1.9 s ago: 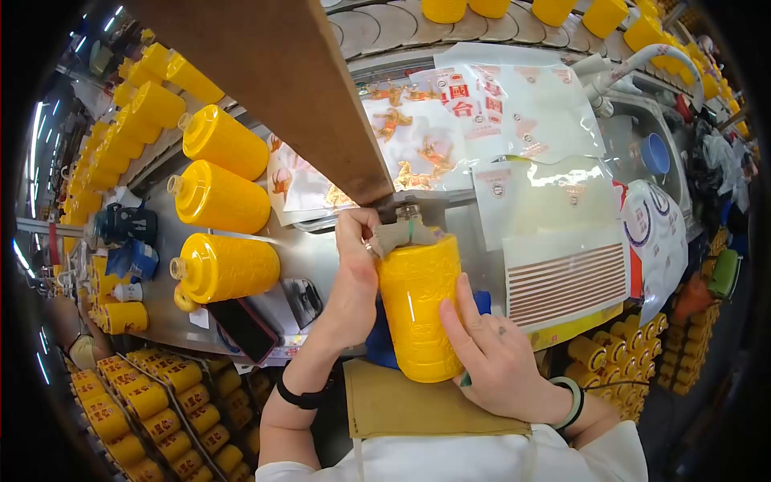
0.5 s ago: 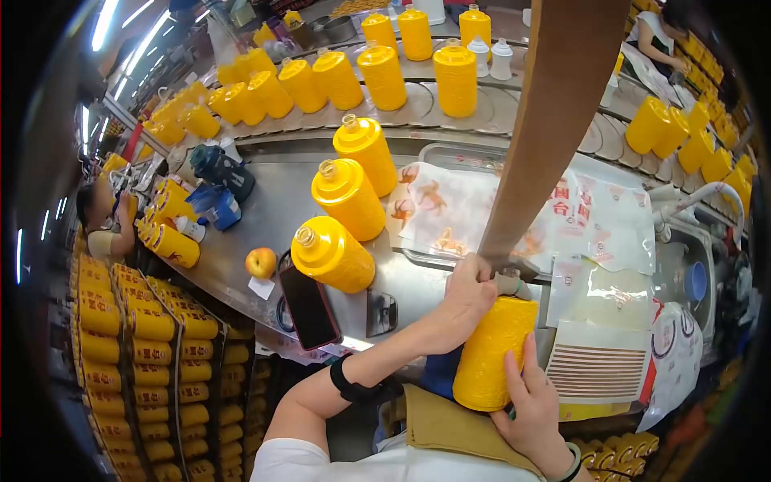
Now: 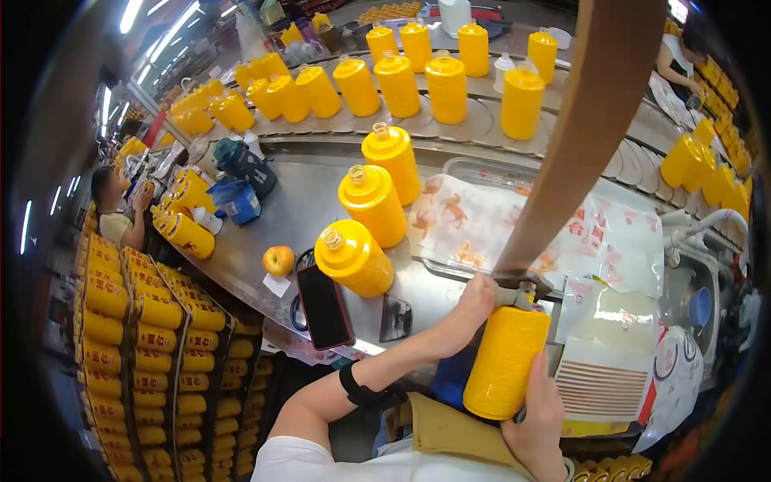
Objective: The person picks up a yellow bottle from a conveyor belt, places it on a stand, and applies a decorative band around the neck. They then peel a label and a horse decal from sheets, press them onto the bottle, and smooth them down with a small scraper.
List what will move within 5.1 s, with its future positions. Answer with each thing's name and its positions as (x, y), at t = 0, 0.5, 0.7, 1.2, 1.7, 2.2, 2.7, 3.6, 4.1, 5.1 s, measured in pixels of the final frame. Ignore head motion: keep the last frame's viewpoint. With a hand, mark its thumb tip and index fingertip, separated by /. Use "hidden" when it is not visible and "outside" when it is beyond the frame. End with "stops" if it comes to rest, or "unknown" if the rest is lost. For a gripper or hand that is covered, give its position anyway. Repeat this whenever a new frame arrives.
small green and black scraper: hidden hidden hidden hidden hidden hidden hidden (608, 361) (603, 374) (587, 408)
left hand: (489, 287)/(501, 295) (505, 286)/(503, 293) (505, 291)/(501, 293) (507, 296)/(500, 298) (504, 290)/(506, 298) (465, 282)/(489, 294) (488, 295)/(507, 297) (491, 373)/(484, 318) (503, 417)/(492, 361) (492, 399)/(484, 352)
right hand: (497, 410)/(541, 355) (505, 416)/(536, 358) (500, 411)/(534, 351) (496, 402)/(536, 354) (496, 408)/(536, 348) (503, 408)/(551, 352) (517, 408)/(537, 359) (589, 362)/(604, 351) (607, 340)/(609, 340) (566, 397)/(569, 396)

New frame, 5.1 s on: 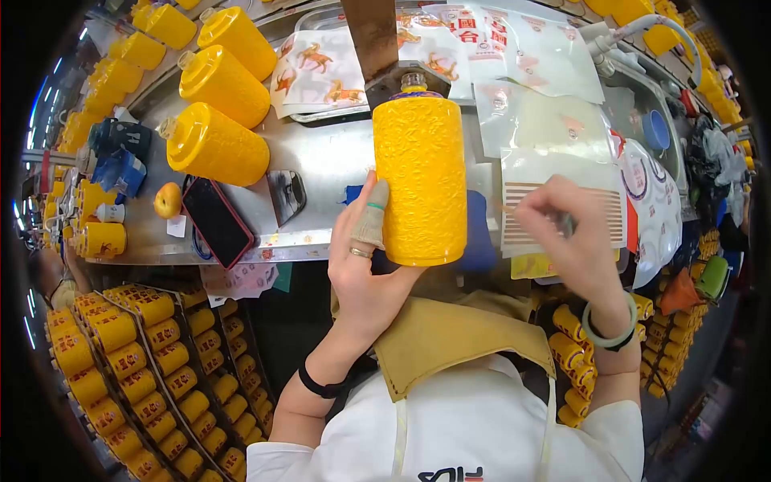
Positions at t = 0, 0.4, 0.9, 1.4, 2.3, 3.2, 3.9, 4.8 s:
thin gold decal strip: hidden (429, 268) (430, 263) (427, 262) (438, 262) (446, 261) (438, 261) (445, 258)
small green and black scraper: (563, 223) (500, 274) (503, 266) (503, 263) (517, 264) (522, 257) stops
left hand: (426, 245)/(378, 178) (419, 267)/(377, 189) (413, 263)/(372, 189) (404, 262)/(367, 190) (408, 260)/(416, 260) (416, 261)/(429, 258) (408, 255)/(409, 249) (421, 259)/(436, 255)
right hand: (525, 213)/(529, 211) (448, 274)/(456, 270) (453, 263)/(464, 264) (455, 262)/(464, 263) (468, 264)/(474, 261) (475, 256)/(480, 253) (473, 258)/(476, 255) (468, 258)/(474, 254)

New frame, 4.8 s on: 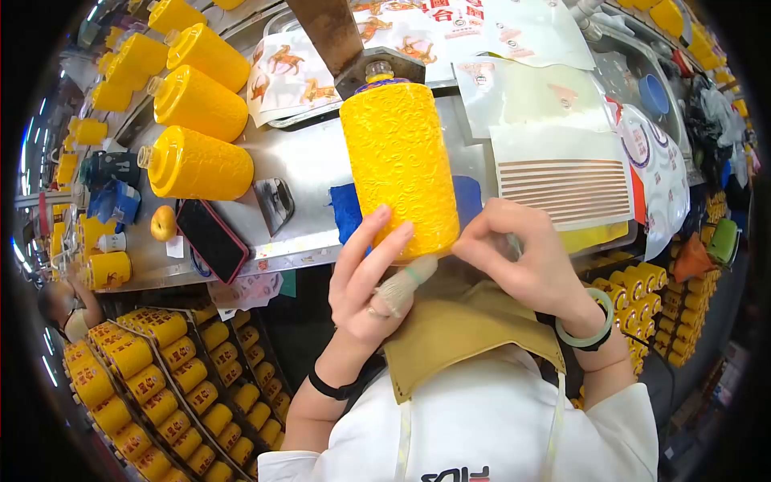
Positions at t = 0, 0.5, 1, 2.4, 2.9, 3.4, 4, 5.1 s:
small green and black scraper: (513, 246) (516, 246) (515, 246) (493, 241) (500, 236) (561, 216) (500, 233) hidden
left hand: (412, 257)/(425, 252) (409, 259)/(419, 258) (414, 259)/(410, 243) (403, 255)/(403, 248) (408, 260)/(419, 258) (401, 257)/(414, 251) (430, 255)/(449, 250) (432, 237)/(412, 196)
right hand: (461, 252)/(469, 246) (466, 251)/(471, 246) (465, 250)/(471, 245) (447, 249)/(459, 233) (460, 228)/(457, 229) (526, 193)/(507, 201) (468, 219)/(461, 218) (576, 13)/outside

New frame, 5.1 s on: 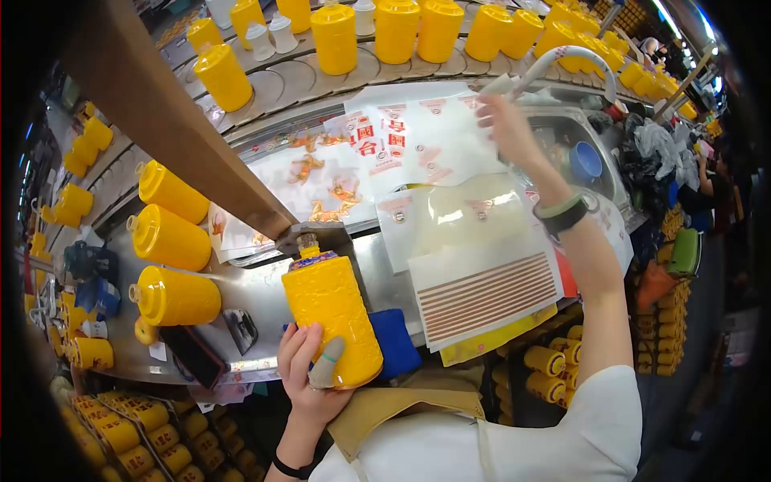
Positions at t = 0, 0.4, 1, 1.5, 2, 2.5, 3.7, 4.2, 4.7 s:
red Chinese character label decal: (396, 134) (396, 134) (396, 135) (440, 139) (441, 144) (441, 144) (498, 146) (371, 294) (340, 308)
small green and black scraper: hidden hidden hidden hidden (530, 175) (537, 178) hidden (420, 286) (343, 255)
left hand: (363, 362)/(339, 341) (366, 365)/(340, 341) (361, 362)/(341, 341) (364, 363)/(341, 341) (359, 361)/(338, 342) (359, 362)/(336, 342) (368, 368)/(294, 323) (365, 380)/(296, 310) (333, 329)/(303, 287)
right hand: (491, 118)/(479, 104) (439, 181)/(421, 163) (438, 164)/(409, 148) (484, 155)/(455, 147) (537, 143)/(553, 131) (520, 157)/(522, 162) (507, 146)/(517, 146) (383, 297)/(372, 284) (316, 281)/(299, 258)

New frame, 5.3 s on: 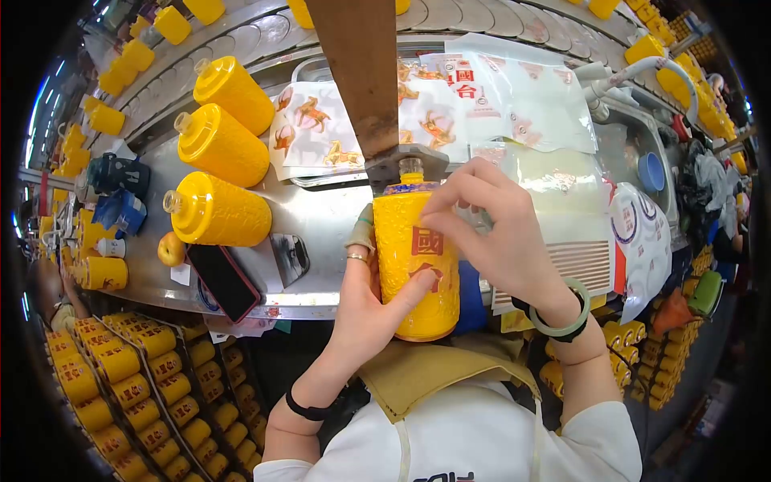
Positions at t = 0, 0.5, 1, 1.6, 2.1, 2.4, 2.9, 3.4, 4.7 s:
small green and black scraper: (477, 218) (474, 224) (494, 177) (484, 229) (485, 228) (485, 229) (488, 228) (486, 229) (484, 215)
left hand: (428, 276)/(394, 207) (429, 279)/(390, 211) (430, 280)/(388, 208) (407, 237)/(380, 189) (406, 236)/(381, 189) (406, 238)/(381, 192) (403, 236)/(378, 190) (407, 237)/(374, 185) (412, 240)/(379, 187)
right hand: (439, 222)/(440, 206) (434, 228)/(424, 203) (441, 176)/(439, 148) (432, 234)/(441, 186) (432, 235)/(439, 187) (430, 237)/(439, 187) (434, 237)/(441, 184) (431, 243)/(439, 185) (430, 218)/(437, 182)

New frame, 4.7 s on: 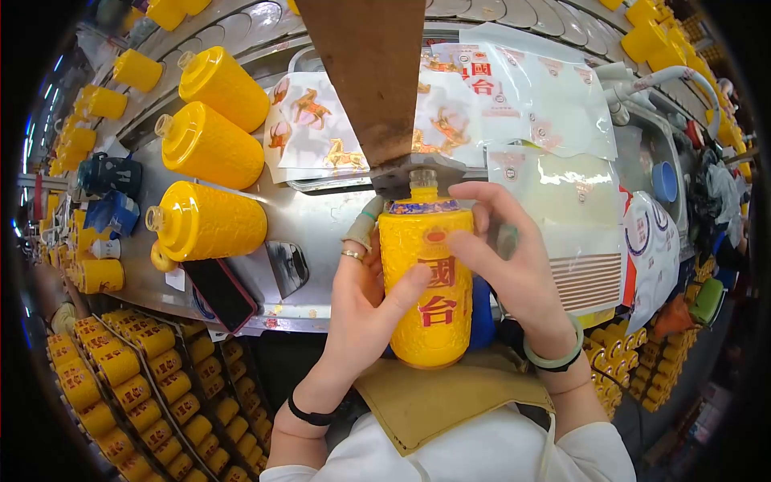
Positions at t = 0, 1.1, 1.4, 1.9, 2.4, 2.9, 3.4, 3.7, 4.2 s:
small green and black scraper: (506, 241) (423, 248) (511, 223) (497, 281) (489, 283) (490, 285) (489, 285) (489, 284) (493, 271)
left hand: (424, 269)/(386, 201) (431, 272)/(392, 202) (418, 260)/(382, 199) (421, 296)/(381, 220) (419, 305)/(381, 227) (421, 305)/(381, 225) (420, 304)/(381, 226) (424, 309)/(385, 231) (434, 321)/(391, 234)
right hand: (446, 244)/(453, 199) (448, 230)/(414, 203) (463, 240)/(474, 183) (453, 301)/(471, 223) (449, 304)/(470, 225) (448, 306)/(469, 226) (447, 306)/(468, 225) (447, 306)/(468, 227) (487, 278)/(496, 223)

